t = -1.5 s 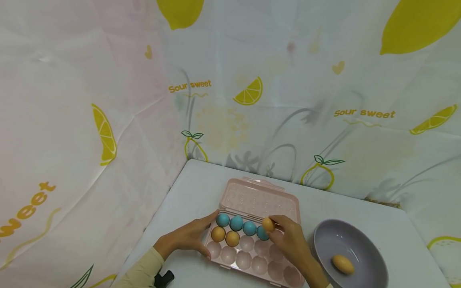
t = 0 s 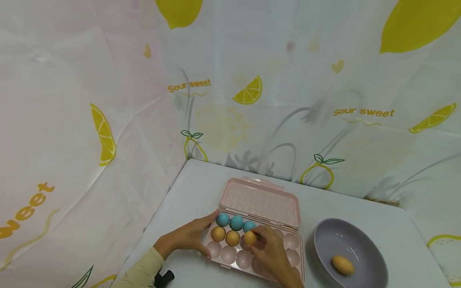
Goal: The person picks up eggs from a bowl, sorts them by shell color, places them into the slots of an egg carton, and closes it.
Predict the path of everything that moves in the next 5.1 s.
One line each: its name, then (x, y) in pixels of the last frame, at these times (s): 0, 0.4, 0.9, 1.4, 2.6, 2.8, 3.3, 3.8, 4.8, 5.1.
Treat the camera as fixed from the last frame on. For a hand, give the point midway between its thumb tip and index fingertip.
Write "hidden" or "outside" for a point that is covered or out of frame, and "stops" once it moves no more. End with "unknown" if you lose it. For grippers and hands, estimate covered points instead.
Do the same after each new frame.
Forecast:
right hand: (246, 240) (245, 242) (243, 244) (243, 244) (291, 225) (303, 225) (322, 238) (332, 251) (336, 261) (336, 261)

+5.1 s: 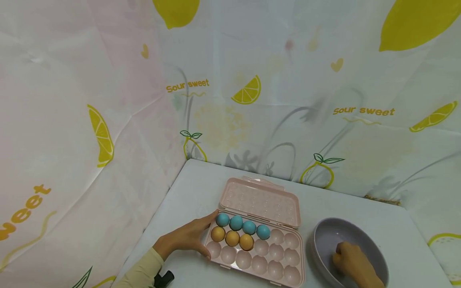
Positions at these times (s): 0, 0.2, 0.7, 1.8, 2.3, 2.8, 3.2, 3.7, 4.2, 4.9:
brown egg: (337, 258) (336, 258) (333, 252) (312, 229) (290, 228) (275, 232) (267, 236) (264, 239) (264, 242) (263, 245)
right hand: (336, 261) (335, 260) (331, 255) (307, 229) (284, 228) (269, 233) (261, 237) (258, 241) (257, 243) (256, 246)

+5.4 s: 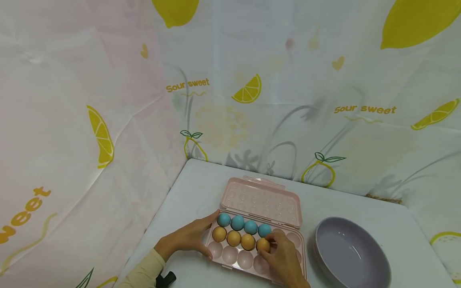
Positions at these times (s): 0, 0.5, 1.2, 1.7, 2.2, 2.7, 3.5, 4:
right hand: (258, 247) (258, 246) (261, 245) (278, 226) (292, 199) (294, 192) (295, 201) (294, 202)

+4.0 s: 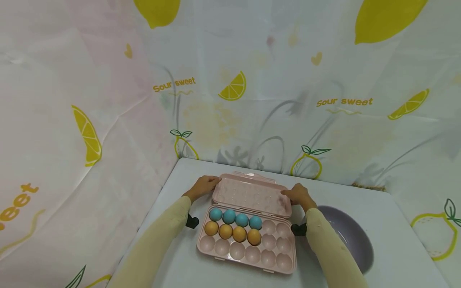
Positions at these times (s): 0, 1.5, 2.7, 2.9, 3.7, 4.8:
pink plastic egg carton with hinged lid: (249, 224) (250, 221) (249, 226) (249, 227) (248, 236) (249, 236)
left hand: (216, 180) (211, 169) (203, 177) (201, 181) (206, 208) (219, 246)
right hand: (283, 194) (287, 186) (304, 198) (305, 201) (290, 225) (268, 253)

